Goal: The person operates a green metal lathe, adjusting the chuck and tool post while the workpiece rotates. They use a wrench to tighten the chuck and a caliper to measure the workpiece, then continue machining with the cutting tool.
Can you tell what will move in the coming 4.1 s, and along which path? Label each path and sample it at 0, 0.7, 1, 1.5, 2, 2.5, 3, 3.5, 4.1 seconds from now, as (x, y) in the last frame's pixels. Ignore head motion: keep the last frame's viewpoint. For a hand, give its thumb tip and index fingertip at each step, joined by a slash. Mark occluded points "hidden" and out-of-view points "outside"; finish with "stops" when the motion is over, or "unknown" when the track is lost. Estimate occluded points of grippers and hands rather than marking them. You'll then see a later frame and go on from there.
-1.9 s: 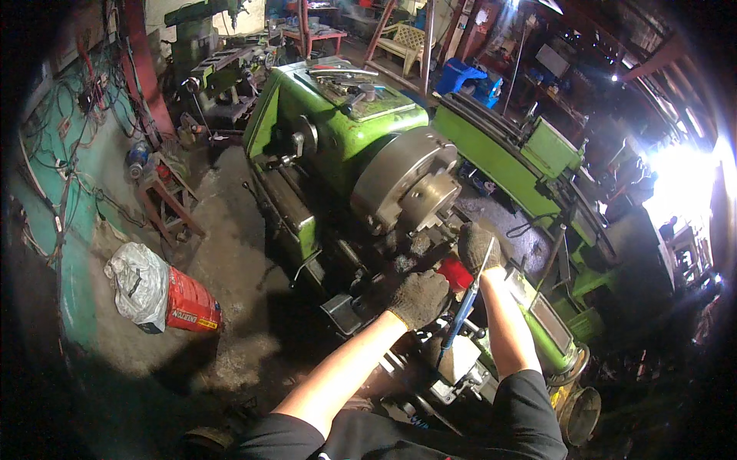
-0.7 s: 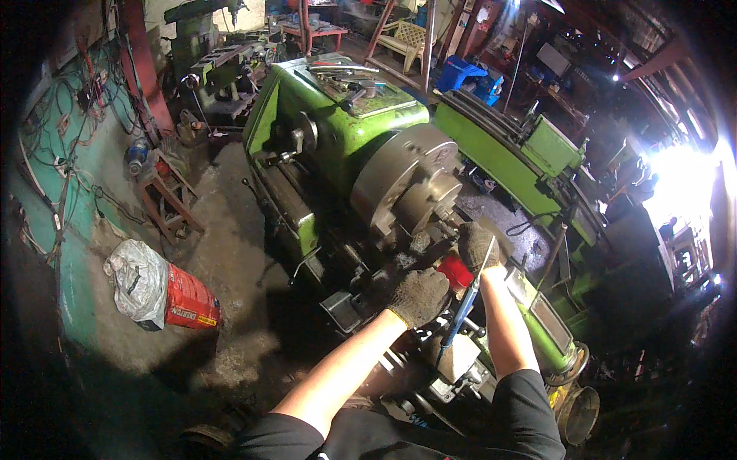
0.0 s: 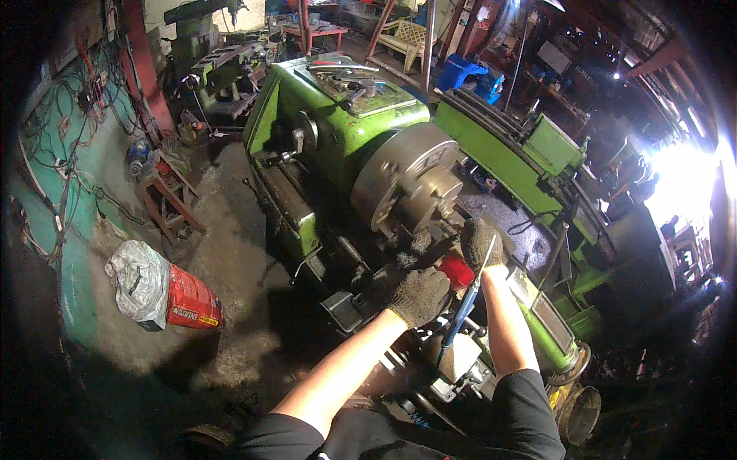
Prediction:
thin coolant brush: (456, 227) (463, 212) (463, 211) (466, 212) (464, 212) (465, 216) (456, 227) (455, 229) (465, 212)

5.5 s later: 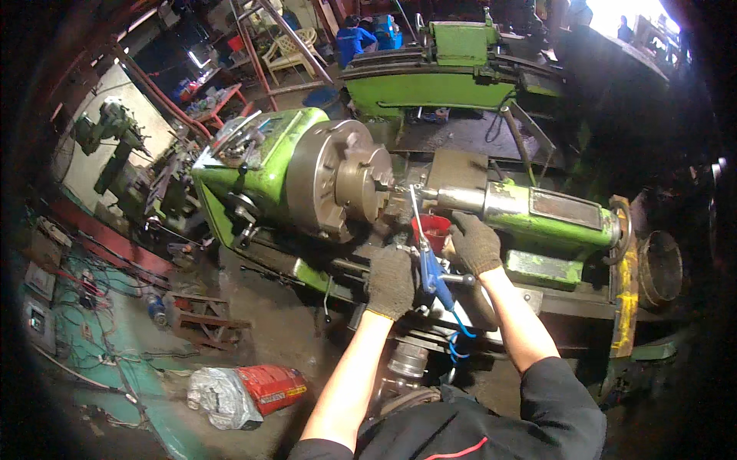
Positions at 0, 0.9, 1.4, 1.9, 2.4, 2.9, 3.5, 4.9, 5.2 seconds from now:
long silver pipe: hidden hidden hidden hidden hidden hidden hidden (245, 254) (292, 269)
thin bent control lever: (327, 302) (327, 302) (327, 302) (327, 302) (344, 301) (334, 297) (317, 295) stops
left hand: (407, 267)/(405, 261) (421, 283)/(414, 273) (416, 275)/(414, 265) (340, 298)/(331, 292) (347, 309)/(349, 313) (335, 300)/(333, 301) (254, 166)/(250, 160) (254, 300)/(254, 303) (241, 299)/(245, 290)
right hand: (453, 227)/(457, 214) (630, 217)/(637, 220) (636, 217)/(641, 215) (557, 238)/(562, 220) (514, 256)/(523, 244) (557, 267)/(566, 266) (520, 253)/(534, 260) (542, 227)/(550, 226) (275, 281)/(272, 247)

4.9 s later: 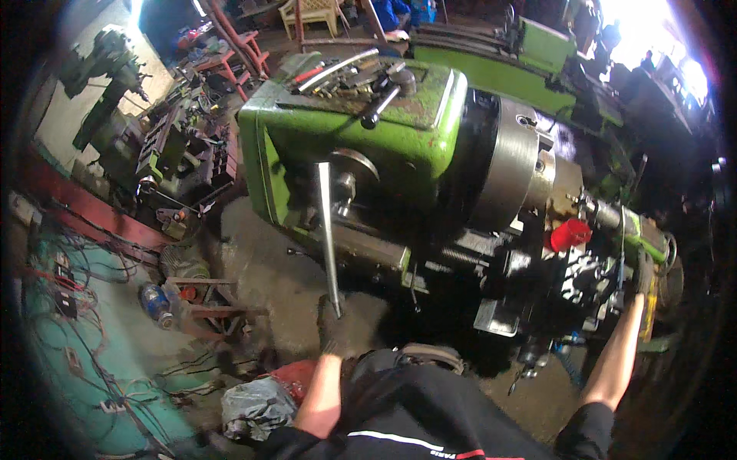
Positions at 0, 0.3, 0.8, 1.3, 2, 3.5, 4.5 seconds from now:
long silver pipe: (328, 236) (469, 272) (563, 287) (589, 236) (576, 155) (611, 161) (479, 91)
round steel lathe chuck: (512, 167) (512, 167) (512, 167) (514, 156) (520, 158) (529, 170) (529, 170)
left hand: (344, 302)/(342, 304) (377, 316)/(388, 303) (507, 212)/(516, 173) (522, 167)/(519, 127) (529, 130)/(511, 104) (558, 122)/(555, 121) (555, 144)/(562, 131)
right hand: (643, 245)/(641, 244) (582, 302)/(610, 266) (574, 312)/(576, 304) (598, 274)/(609, 252) (576, 169)/(578, 166) (638, 188)/(646, 189) (550, 218)/(551, 218)

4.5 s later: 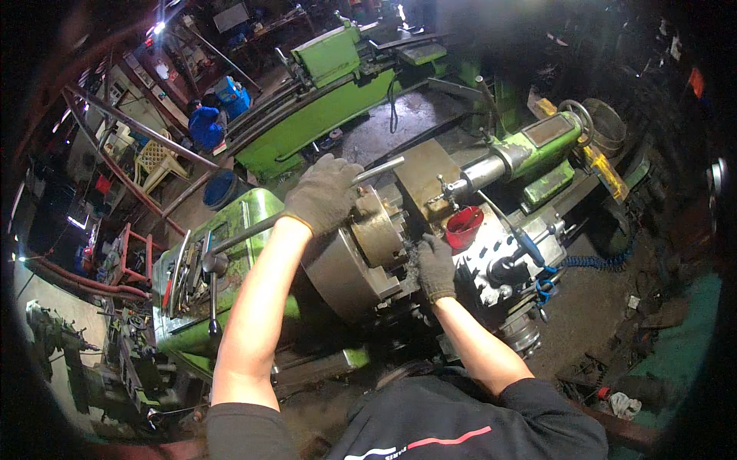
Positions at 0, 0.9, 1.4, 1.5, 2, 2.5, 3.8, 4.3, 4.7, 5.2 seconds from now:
long silver pipe: (256, 229) (425, 149) (409, 135) (409, 137) (407, 136) (406, 135) (402, 128) (400, 133) (363, 154) (366, 146)
T-handle chuck key: (359, 178) (349, 174) (350, 172) (351, 172) (349, 169) (348, 169) (341, 166) (346, 160) (345, 172) (344, 185)
small steel sleeve: (407, 221) (403, 218) (408, 224) (419, 242) (425, 275) (425, 278) (426, 277) (403, 311) (387, 344) (409, 329)
left hand: (359, 193)/(359, 169) (345, 164)/(330, 179) (357, 172)/(336, 182) (355, 170)/(338, 181) (347, 164)/(339, 179) (347, 162)/(338, 178) (339, 160)/(328, 176) (344, 158)/(334, 170) (344, 154)/(331, 158) (338, 155)/(321, 161)
right hand: (422, 243)/(426, 236) (406, 220)/(405, 214) (423, 217)/(428, 212) (424, 239)/(431, 230) (434, 278)/(435, 266) (434, 276)/(439, 268) (430, 291)/(429, 277) (414, 315)/(419, 302) (383, 349)/(399, 340) (393, 334)/(402, 324)

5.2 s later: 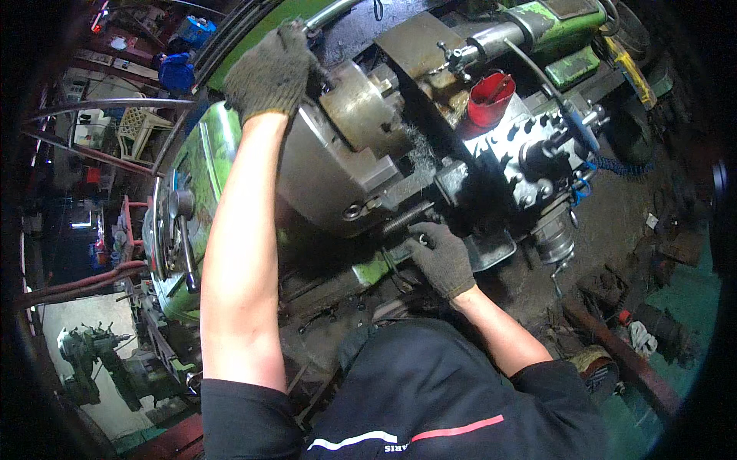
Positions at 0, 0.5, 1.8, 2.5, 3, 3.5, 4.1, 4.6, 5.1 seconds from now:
long silver pipe: (334, 11) outside outside outside outside outside outside outside outside
T-handle chuck key: (313, 63) (303, 78) (298, 75) (316, 63) hidden hidden hidden hidden (305, 57)
small steel sleeve: (424, 239) (439, 192) hidden hidden hidden hidden hidden hidden hidden
left hand: (296, 27)/(280, 43) (284, 36)/(271, 58) (269, 51)/(265, 71) (308, 37)/(292, 49) (296, 27)/(280, 27) (295, 38)/(280, 30) (285, 63)/(269, 52) (268, 74)/(255, 58) (308, 47)/(291, 51)
right hand: (405, 243)/(415, 229) (433, 192)/(434, 179) (650, 66)/(644, 53) (656, 204)/(650, 204) (547, 370)/(544, 371) (584, 367)/(590, 376) (596, 392)/(593, 394) (593, 378)/(592, 383) (561, 305)/(561, 293)

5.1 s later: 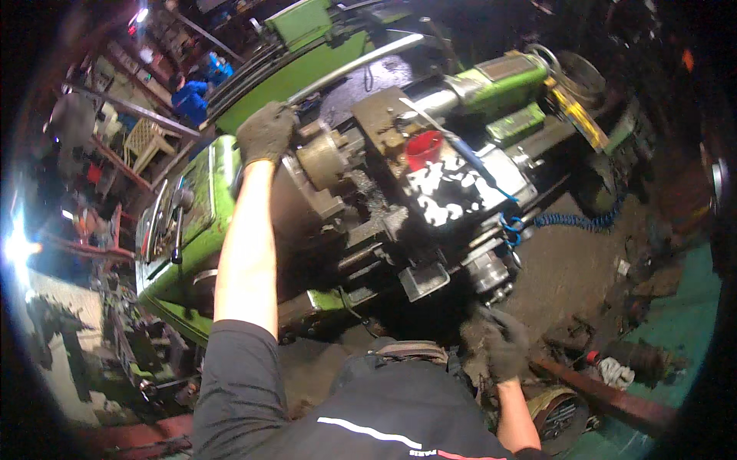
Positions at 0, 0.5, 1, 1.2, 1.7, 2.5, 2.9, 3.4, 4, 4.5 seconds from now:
T-handle chuck key: (290, 115) (310, 105) (306, 105) (296, 110) (288, 116) stops
small steel sleeve: (486, 315) (402, 212) (373, 211) (368, 217) (360, 206) (377, 189) (374, 178) (374, 178) (373, 190) (364, 195)
left hand: (292, 108)/(282, 110) (311, 108)/(300, 110) (305, 108)/(294, 111) (298, 112)/(286, 118) (290, 115)/(277, 121) stops
right hand: (490, 325)/(490, 315) (401, 216)/(405, 206) (372, 222)/(373, 207) (356, 225)/(361, 211) (369, 204)/(369, 199) (387, 184)/(374, 188) (387, 183)/(373, 182) (385, 188)/(369, 176) (358, 201)/(363, 187) (346, 208)/(360, 191)

